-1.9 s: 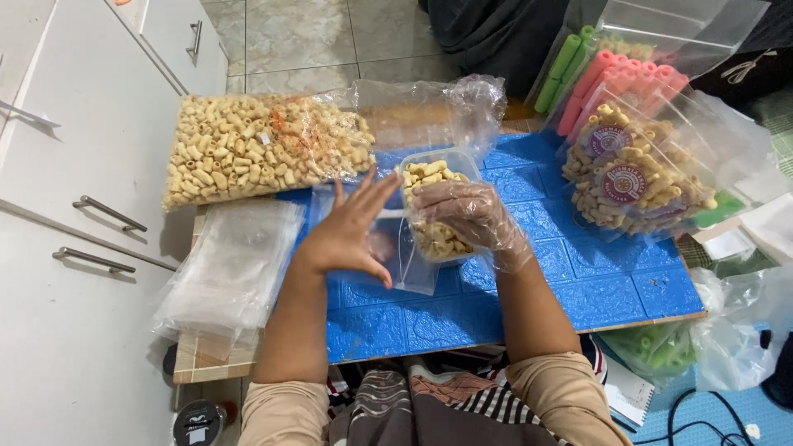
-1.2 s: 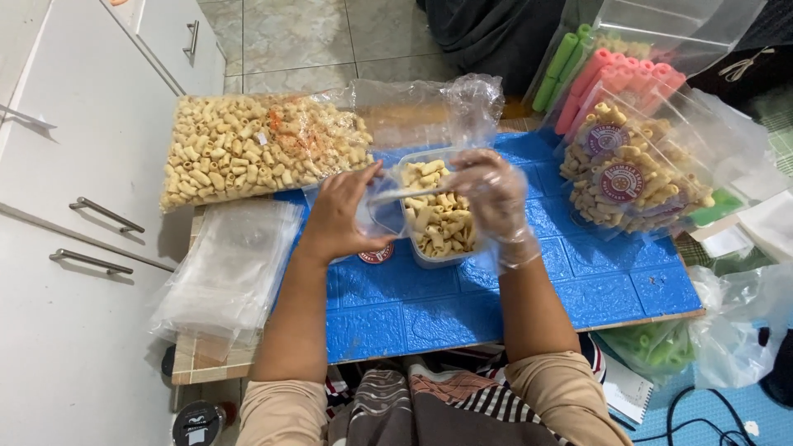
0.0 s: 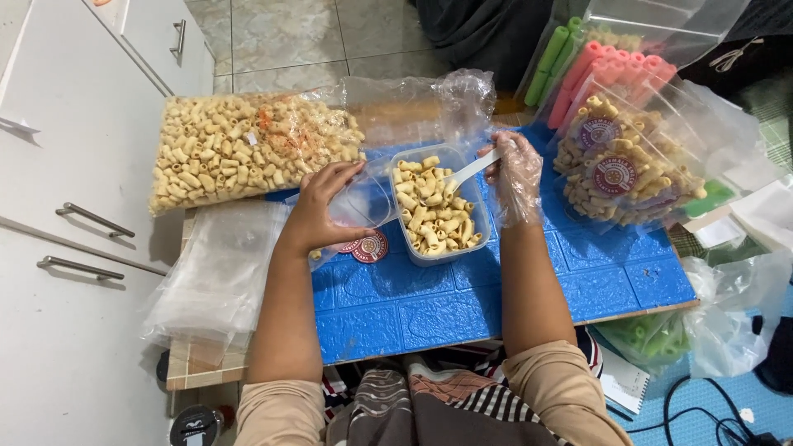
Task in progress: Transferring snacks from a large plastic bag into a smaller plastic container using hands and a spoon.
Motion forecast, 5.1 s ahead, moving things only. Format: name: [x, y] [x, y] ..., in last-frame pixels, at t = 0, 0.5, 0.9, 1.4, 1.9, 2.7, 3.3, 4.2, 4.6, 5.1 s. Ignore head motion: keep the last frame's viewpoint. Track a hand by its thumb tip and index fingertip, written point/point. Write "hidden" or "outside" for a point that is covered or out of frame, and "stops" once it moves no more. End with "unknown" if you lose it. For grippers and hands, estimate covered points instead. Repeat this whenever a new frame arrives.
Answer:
white plastic spoon: [471, 171] [464, 165] [484, 162] [473, 177] [476, 172] [454, 171] [470, 165] [467, 173] [474, 164] [457, 167]
right hand: [507, 134]/[500, 138] [502, 137]/[500, 141] [534, 147]/[530, 143] [496, 136]/[488, 134] [507, 133]/[503, 133] [491, 144]/[494, 145] [493, 145]/[480, 148] [508, 136]/[502, 136] [526, 133]/[519, 131] [500, 155]/[501, 154]

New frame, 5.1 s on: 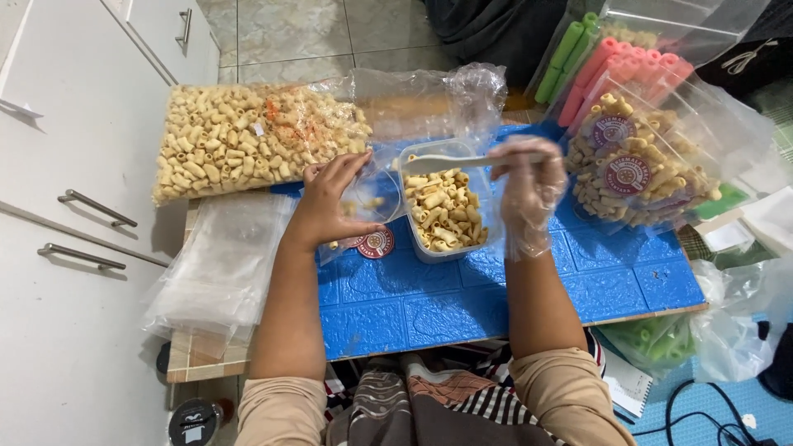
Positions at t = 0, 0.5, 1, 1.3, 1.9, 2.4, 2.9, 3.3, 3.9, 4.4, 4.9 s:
white plastic spoon: [468, 162] [484, 178] [475, 174] [489, 158] [494, 159] [471, 179] [474, 171] [485, 159] [492, 170] [479, 179] [477, 174]
right hand: [512, 150]/[514, 150] [512, 135]/[504, 133] [515, 135]/[512, 131] [543, 130]/[540, 125] [535, 135]/[529, 134] [500, 139]/[494, 137] [516, 133]/[514, 132] [541, 131]/[537, 127] [522, 145]/[516, 144] [508, 140]/[498, 136] [514, 135]/[510, 134]

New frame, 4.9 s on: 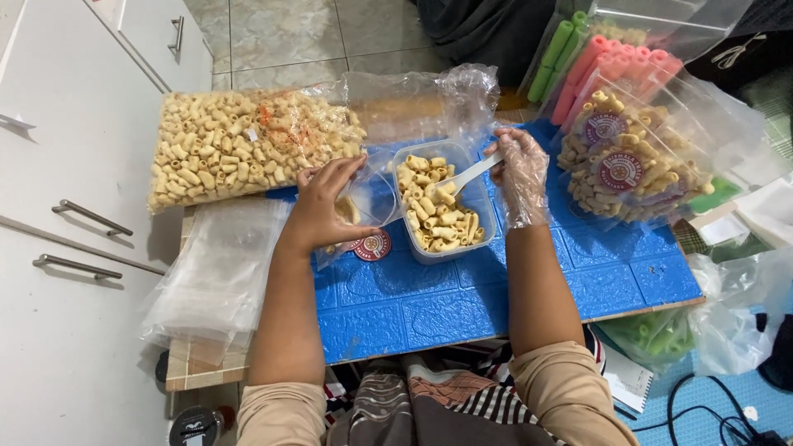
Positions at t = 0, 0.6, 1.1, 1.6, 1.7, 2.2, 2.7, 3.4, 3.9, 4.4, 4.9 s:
white plastic spoon: [471, 173] [460, 164] [482, 167] [465, 178] [465, 176] [477, 166] [448, 174] [472, 182] [465, 178] [476, 164] [483, 157]
right hand: [507, 134]/[503, 132] [504, 137]/[508, 129] [517, 135]/[512, 131] [499, 136]/[490, 133] [502, 133]/[494, 129] [528, 130]/[522, 125] [487, 151]/[493, 148] [499, 141]/[487, 139] [500, 140]/[493, 138] [526, 131]/[520, 127] [539, 143]/[544, 141]

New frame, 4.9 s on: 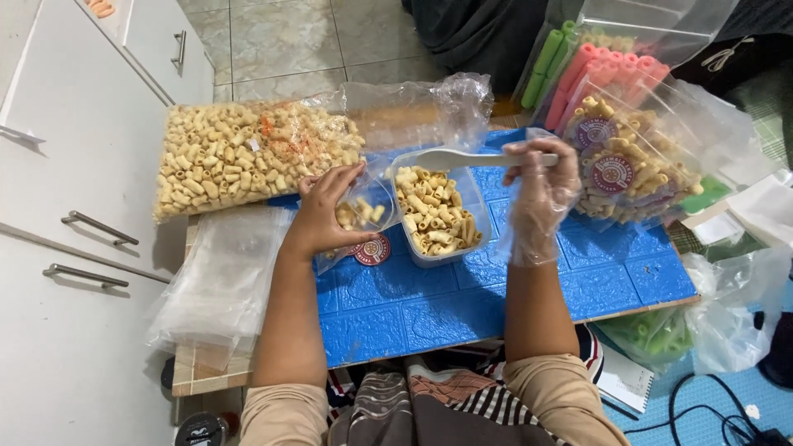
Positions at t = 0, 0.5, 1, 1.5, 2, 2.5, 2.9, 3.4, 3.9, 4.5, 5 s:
white plastic spoon: [476, 160] [467, 183] [466, 186] [465, 191] [467, 190] [469, 189] [469, 188] [471, 188] [472, 191] [472, 171] [468, 176]
right hand: [528, 146]/[533, 144] [491, 169]/[487, 169] [488, 178]/[477, 177] [488, 183]/[469, 174] [493, 186]/[472, 176] [492, 185]/[471, 174] [486, 181]/[473, 169] [476, 179]/[470, 173] [482, 177]/[473, 174] [494, 154]/[491, 156] [497, 152]/[498, 148]

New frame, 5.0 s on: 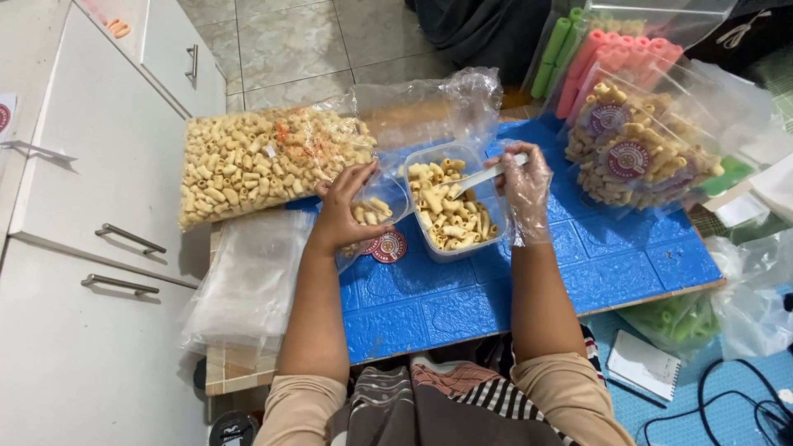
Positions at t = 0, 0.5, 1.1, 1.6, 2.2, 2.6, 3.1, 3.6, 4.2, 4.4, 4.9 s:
white plastic spoon: [481, 177] [474, 179] [465, 175] [468, 162] [468, 138] [447, 154] [469, 147] [467, 165] [471, 164] [476, 161] [481, 146]
right hand: [508, 153]/[509, 149] [499, 154]/[501, 149] [490, 146]/[489, 138] [495, 131]/[493, 124] [501, 101]/[500, 94] [473, 123]/[478, 117] [477, 115]/[469, 117] [471, 126]/[462, 127] [488, 125]/[482, 125] [506, 123]/[502, 121] [523, 116]/[518, 115]

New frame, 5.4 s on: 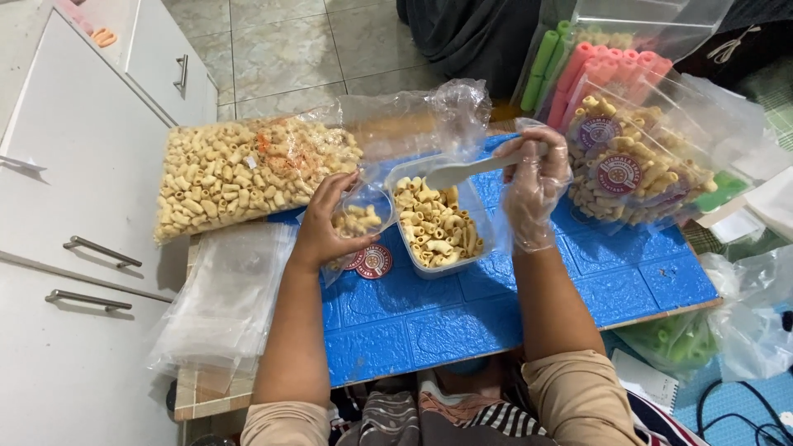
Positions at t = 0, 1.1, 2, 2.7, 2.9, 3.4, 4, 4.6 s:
white plastic spoon: [481, 167] [463, 181] [438, 186] [465, 189] [466, 185] [464, 182] [471, 168] [477, 182]
right hand: [522, 133]/[516, 130] [498, 142]/[489, 140] [473, 158]/[475, 154] [481, 154]/[470, 152] [490, 148]/[479, 145] [498, 145]/[490, 142] [515, 138]/[512, 132] [496, 149]/[485, 146]

